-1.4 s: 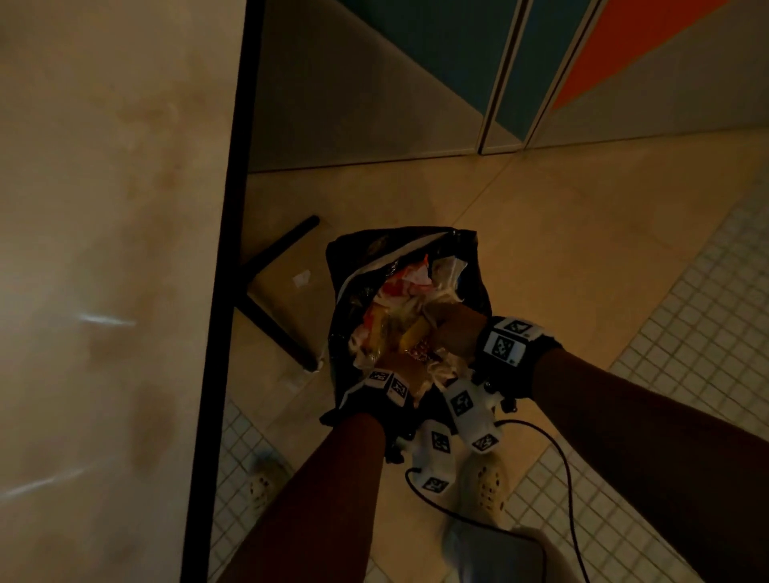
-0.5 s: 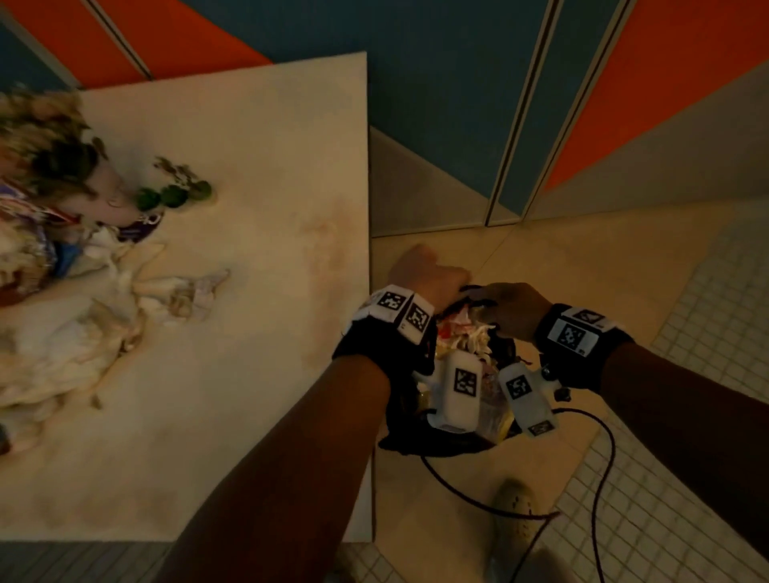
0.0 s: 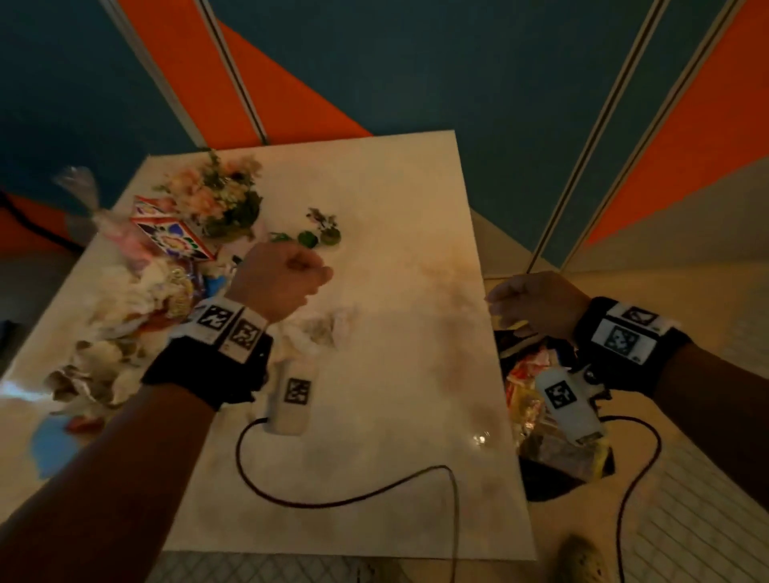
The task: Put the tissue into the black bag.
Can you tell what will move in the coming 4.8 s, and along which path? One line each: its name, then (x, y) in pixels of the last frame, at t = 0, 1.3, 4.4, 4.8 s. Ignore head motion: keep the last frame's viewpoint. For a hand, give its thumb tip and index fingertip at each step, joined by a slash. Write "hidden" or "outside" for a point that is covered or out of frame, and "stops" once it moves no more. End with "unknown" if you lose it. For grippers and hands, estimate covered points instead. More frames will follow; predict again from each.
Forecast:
crumpled tissue with dark striped piece: hidden (245, 349) (496, 271) (546, 357)
thin white tissue: (318, 329) (318, 329) (650, 383) (608, 429)
left hand: (333, 270)/(325, 272) (212, 364)/(212, 352) (523, 295)/(521, 282) (573, 372)/(537, 365)
right hand: (494, 308)/(491, 307) (268, 380)/(263, 311) (675, 385)/(682, 380) (619, 436)/(618, 428)

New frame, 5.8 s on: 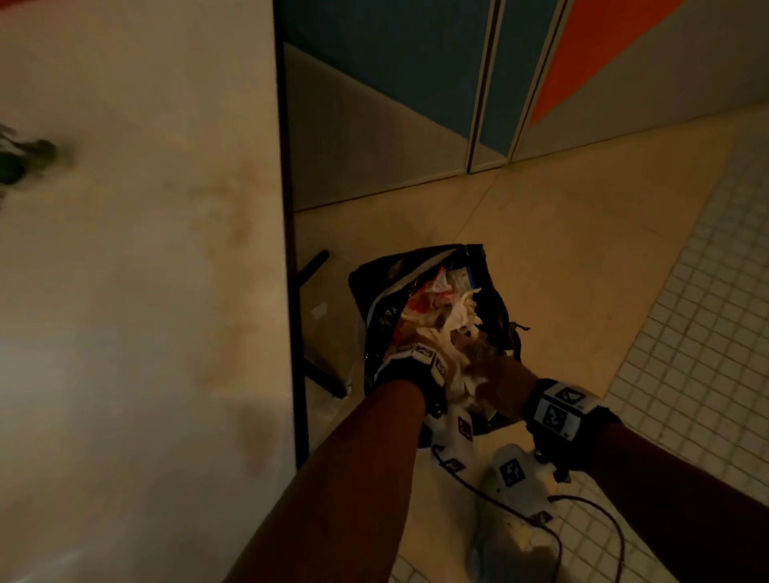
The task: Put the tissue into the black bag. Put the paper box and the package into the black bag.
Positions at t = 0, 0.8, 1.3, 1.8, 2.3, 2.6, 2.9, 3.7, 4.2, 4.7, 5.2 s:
red-yellow snack package with white carton piece: outside outside outside outside outside outside outside outside outside (423, 240) (432, 265)
flattened blue and white paper box: outside outside outside outside outside outside outside outside (310, 123) (505, 279) (480, 307)
left hand: (452, 378)/(431, 344) outside outside outside outside outside outside outside outside (399, 230)/(401, 218) (422, 277)/(420, 268)
right hand: (472, 378)/(469, 354) (179, 302)/(171, 282) outside outside outside outside outside outside (413, 180)/(422, 138) (533, 331)/(550, 309) (473, 351)/(486, 344)

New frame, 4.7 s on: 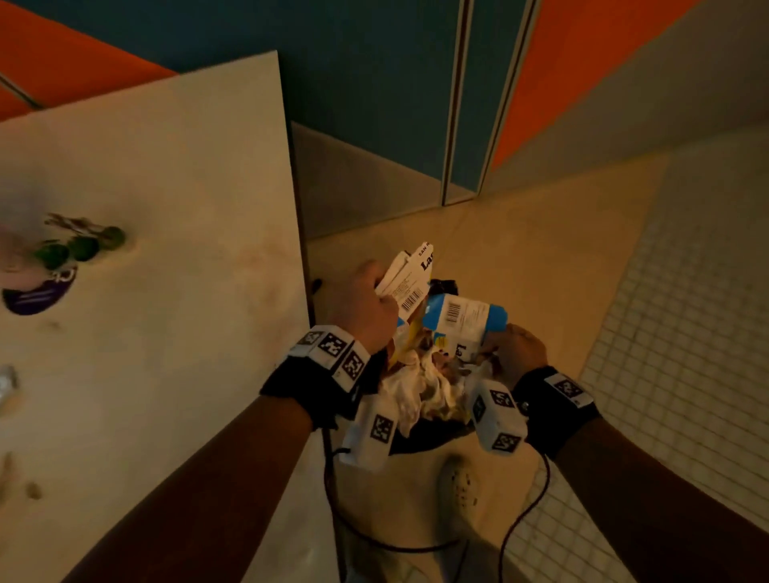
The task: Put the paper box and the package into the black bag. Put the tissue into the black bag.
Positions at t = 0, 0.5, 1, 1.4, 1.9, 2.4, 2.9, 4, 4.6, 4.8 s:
red-yellow snack package with white carton piece: (406, 295) (415, 302) (414, 334) (413, 342) (419, 328) (419, 378) stops
flattened blue and white paper box: (464, 322) (452, 337) (445, 358) (437, 370) (453, 361) stops
left hand: (390, 292)/(391, 285) (407, 316)/(405, 308) (415, 348)/(401, 343) (415, 375)/(393, 341) (423, 367)/(401, 348) (408, 318)/(382, 327) (83, 336)/(71, 335) outside outside outside
right hand: (488, 356)/(497, 341) (449, 369)/(459, 363) (445, 381)/(456, 379) (450, 391)/(435, 344) (466, 407)/(467, 354) (448, 359)/(453, 314) (289, 322)/(297, 293) outside outside outside

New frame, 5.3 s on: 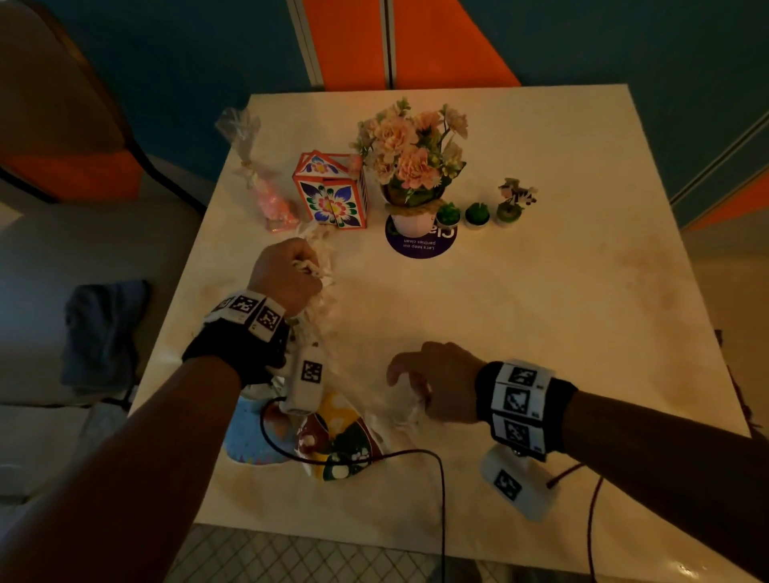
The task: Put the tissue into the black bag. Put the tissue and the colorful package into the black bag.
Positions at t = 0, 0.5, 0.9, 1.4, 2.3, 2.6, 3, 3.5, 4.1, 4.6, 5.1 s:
large crumpled tissue: (315, 274) (337, 293) (358, 280) (469, 278) outside outside (718, 375) (654, 397) (692, 401) stops
small white tissue scrap: (415, 391) (434, 370) (452, 352) (589, 312) outside outside (760, 403) (705, 394) (713, 376) hidden hidden
left hand: (315, 279)/(316, 264) (340, 276)/(338, 258) (348, 253)/(352, 234) (453, 248)/(472, 226) outside outside (714, 387)/(696, 380) (704, 418)/(656, 386) (724, 418)/(689, 394) outside (668, 319)/(692, 308)
right hand: (425, 403)/(393, 385) (421, 418)/(408, 403) (495, 357)/(499, 350) (625, 337)/(643, 332) outside outside (759, 415)/outside (713, 407)/(718, 413) (756, 394)/(724, 365) outside outside

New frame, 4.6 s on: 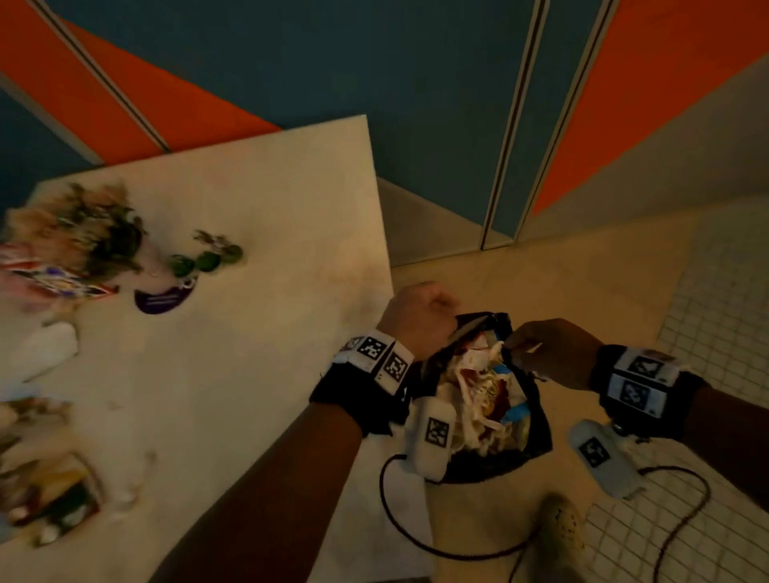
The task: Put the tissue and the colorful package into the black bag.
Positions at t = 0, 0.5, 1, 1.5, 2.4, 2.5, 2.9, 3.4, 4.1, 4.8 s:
flat folded white tissue: (46, 349) (46, 349) (46, 349) (46, 349) (51, 359) (41, 359) outside outside (86, 353) (496, 342)
colorful yellow, green and red package: (50, 495) (50, 495) (50, 495) (50, 495) (50, 495) (50, 495) (26, 499) (68, 452) (277, 384) (528, 415)
left hand: (450, 319)/(461, 304) (235, 346)/(239, 334) outside outside (31, 369)/(54, 327) (20, 368)/(43, 325) outside outside (89, 371)/(101, 331) (485, 335)/(482, 327)
right hand: (518, 352)/(506, 349) (435, 361)/(429, 353) (216, 396)/(217, 381) (35, 455)/(48, 400) (66, 450)/(45, 403) (40, 477)/(16, 423) (41, 509)/(6, 466) (41, 474)/(76, 419) (259, 400)/(266, 384) (515, 426)/(518, 398)

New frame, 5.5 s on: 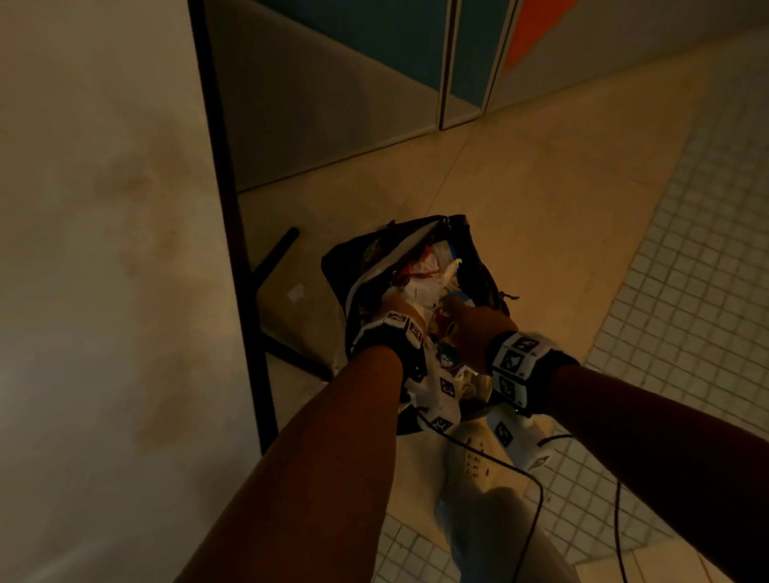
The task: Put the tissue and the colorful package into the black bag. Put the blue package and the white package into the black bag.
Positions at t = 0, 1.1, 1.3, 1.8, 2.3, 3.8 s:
left hand: (414, 329)/(400, 307) (426, 257)/(406, 254) (340, 193)/(326, 188) outside outside outside
right hand: (459, 335)/(445, 295) (474, 331)/(478, 270) (382, 303)/(381, 241) outside outside outside

